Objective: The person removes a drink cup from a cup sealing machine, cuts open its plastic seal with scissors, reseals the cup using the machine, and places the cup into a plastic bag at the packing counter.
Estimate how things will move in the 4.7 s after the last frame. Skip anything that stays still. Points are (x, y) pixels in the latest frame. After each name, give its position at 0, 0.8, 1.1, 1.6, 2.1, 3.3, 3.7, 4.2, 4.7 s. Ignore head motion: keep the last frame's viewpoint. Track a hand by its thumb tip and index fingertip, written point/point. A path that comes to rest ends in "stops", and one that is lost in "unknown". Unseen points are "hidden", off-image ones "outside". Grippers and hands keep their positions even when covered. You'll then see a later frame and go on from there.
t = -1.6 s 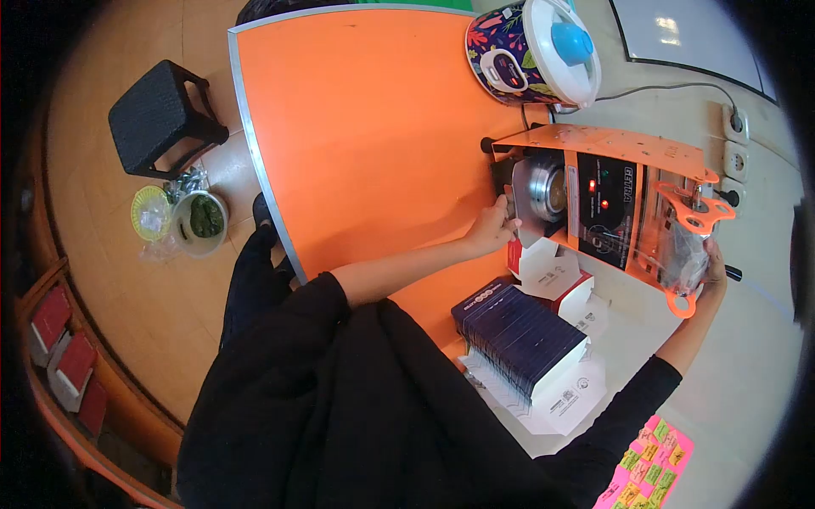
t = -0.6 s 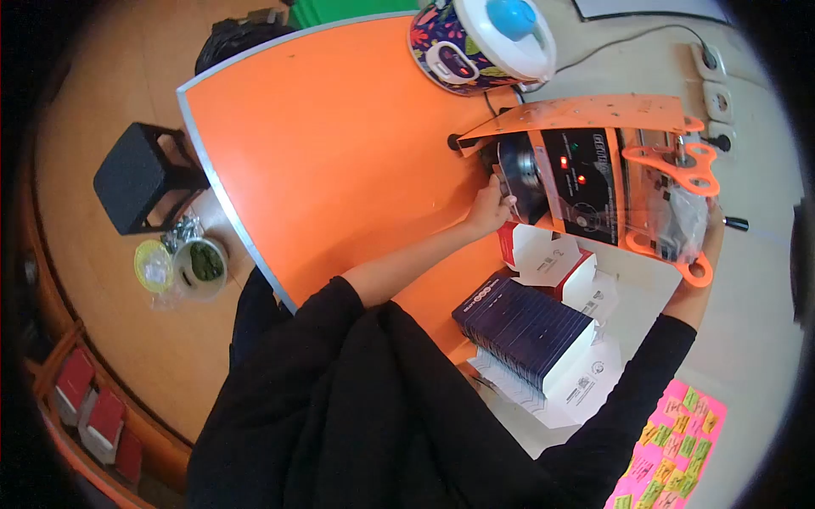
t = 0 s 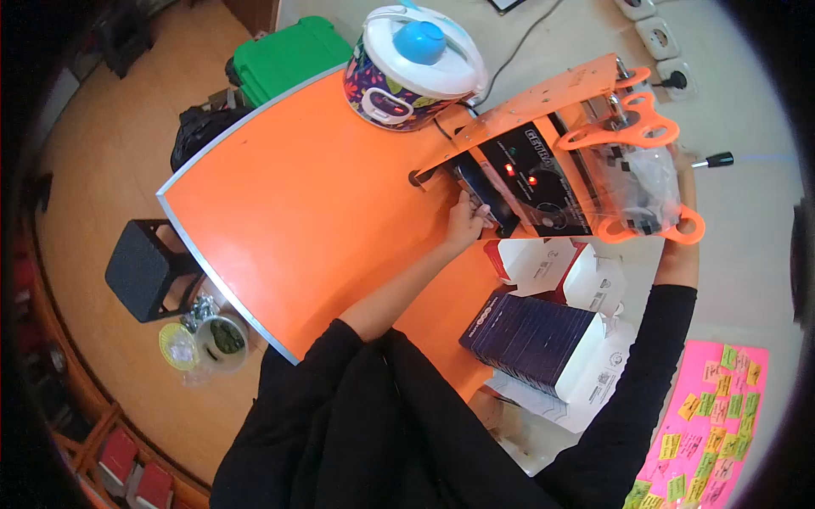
metal sliding tray of the cup sealer: (484, 195) (499, 212) stops
sealer lever with black grip: (717, 160) (717, 160) (717, 160) (717, 160) (733, 191) (592, 346) (599, 337) (604, 339) (608, 340)
left hand: (486, 206)/(481, 191) (478, 209)/(454, 193) (634, 257)/(686, 216) (626, 228)/(686, 196) (629, 225)/(691, 197) (634, 184)/(681, 177) (626, 226)/(694, 201) (621, 240)/(698, 205) (616, 225)/(686, 189)
right hand: (670, 139)/(648, 124) (655, 138)/(635, 118) (685, 154)/(657, 119) (697, 120)/(682, 116) (754, 184)/(746, 183) (601, 375)/(599, 348) (604, 366)/(601, 341) (613, 368)/(618, 338) (614, 374)/(625, 339)

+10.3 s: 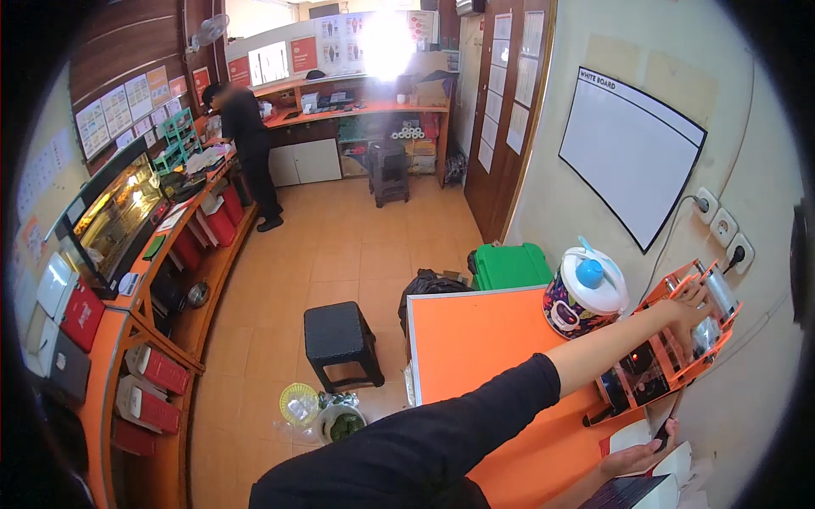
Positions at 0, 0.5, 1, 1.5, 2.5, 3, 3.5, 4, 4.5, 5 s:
clear plastic cup of yellow drink: hidden hidden hidden hidden hidden (600, 384) (600, 384) (602, 384) (615, 375) (576, 380)
metal sliding tray of the cup sealer: (613, 389) (613, 389) (613, 389) (613, 389) (608, 378) (585, 394) stops
sealer lever with black grip: (662, 435) (663, 437) (748, 371) (772, 296) stops
left hand: (678, 368)/(712, 309) (677, 367)/(711, 309) (685, 366)/(718, 312) (683, 345)/(713, 307) (593, 374)/(595, 377) (550, 402)/(553, 404) (543, 384)/(557, 398) (572, 373)/(588, 381) (551, 363)/(557, 372) (560, 418)/(566, 373)
right hand: (662, 444)/(674, 423) (666, 442)/(668, 426) (761, 348)/(755, 349) (701, 333)/(728, 292) (693, 323)/(703, 317) (691, 323)/(707, 293) (589, 400)/(608, 385) (584, 394)/(618, 381) (594, 390)/(635, 388) (554, 398)/(604, 378)

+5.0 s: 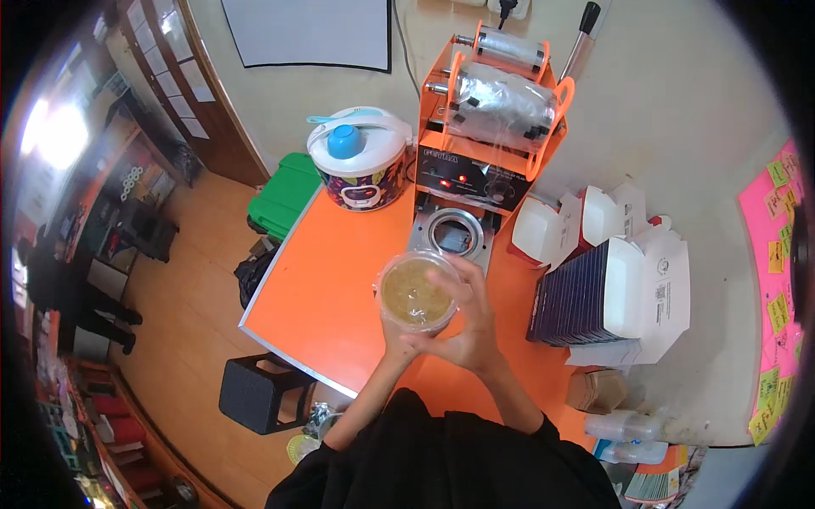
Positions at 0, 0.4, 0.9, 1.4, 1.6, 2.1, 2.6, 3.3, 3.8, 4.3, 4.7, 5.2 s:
clear plastic cup of yellow drink: (416, 293) (431, 348) (443, 393) (472, 442) (474, 466) outside outside outside outside hidden hidden (61, 408)
left hand: (446, 313)/(406, 271) (457, 371)/(422, 307) (417, 421)/(452, 360) (432, 460)/(466, 382) (480, 473)/(461, 392) outside/(436, 476) outside outside outside unknown
right hand: (413, 334)/(443, 269) (433, 392)/(448, 333) (447, 421)/(445, 391) (478, 481)/(481, 460) (496, 499)/(504, 489) outside outside unknown

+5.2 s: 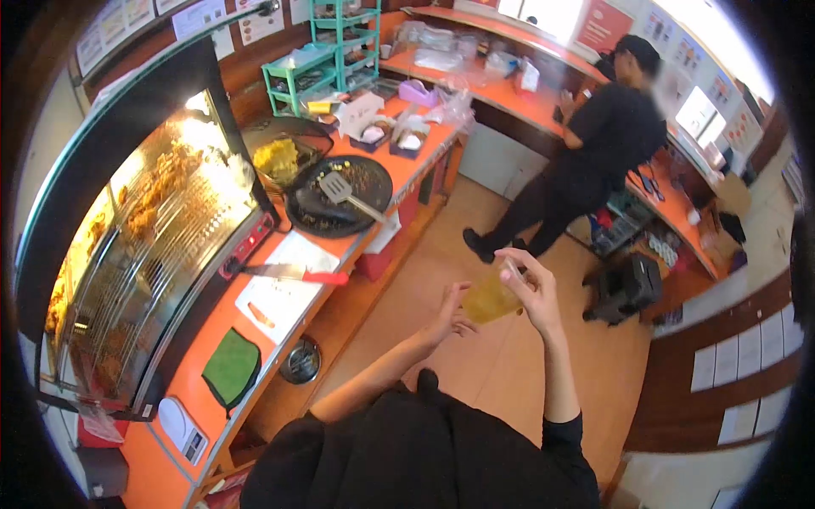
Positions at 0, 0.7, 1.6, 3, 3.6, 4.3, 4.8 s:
clear plastic cup of yellow drink: (498, 290) (399, 153) (389, 154) stops
clear plastic bag: hidden hidden (315, 41) (315, 41) (318, 42) (340, 81) (382, 130)
left hand: (453, 283)/(473, 290) (397, 161)/(392, 157) (404, 160)/(394, 144) (387, 149)/(382, 139) (386, 147)/(382, 136) (328, 76)/(332, 73) (373, 113)/(372, 112)
right hand: (493, 284)/(500, 257) (398, 154)/(394, 132) (338, 53)/(337, 50) (326, 45)/(325, 41) (336, 40)/(337, 33) (351, 89)/(340, 84) (383, 105)/(379, 117)

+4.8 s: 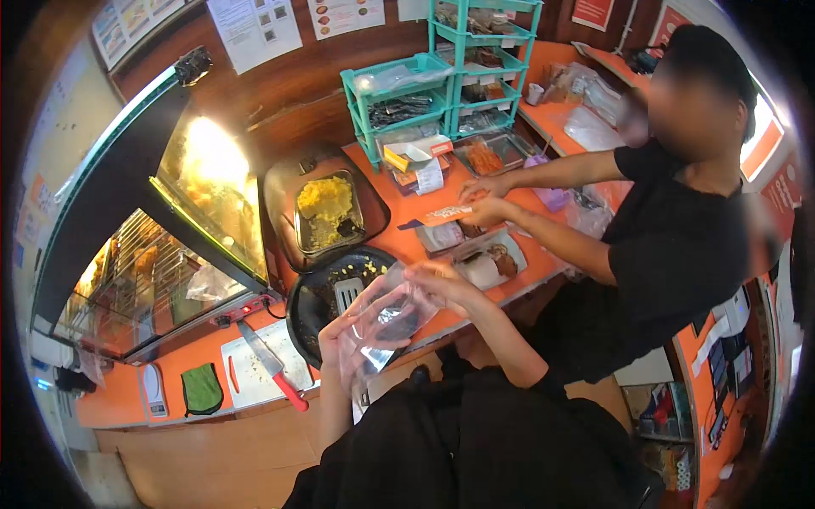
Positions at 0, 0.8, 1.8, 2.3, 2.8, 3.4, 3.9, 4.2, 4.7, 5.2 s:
clear plastic bag: (379, 324) (464, 384) (504, 421) (478, 396) (458, 386) (482, 371) (487, 376) (497, 366) (496, 372) (489, 395)
left hand: (353, 318)/(383, 281) (478, 389)/(473, 394) (487, 420)/(497, 398) (467, 398)/(472, 384) (455, 382)/(453, 371) (461, 372)/(456, 370) (475, 373)/(477, 363) (461, 352)/(455, 352) (461, 371)/(456, 368) (475, 400)/(495, 389)
right hand: (412, 270)/(405, 277) (463, 390)/(475, 388) (512, 407)/(525, 397) (488, 384)/(504, 377) (470, 373)/(484, 369) (494, 373)/(512, 368) (491, 373)/(506, 371) (535, 357)/(545, 363) (532, 359)/(541, 364) (499, 371)/(516, 362)

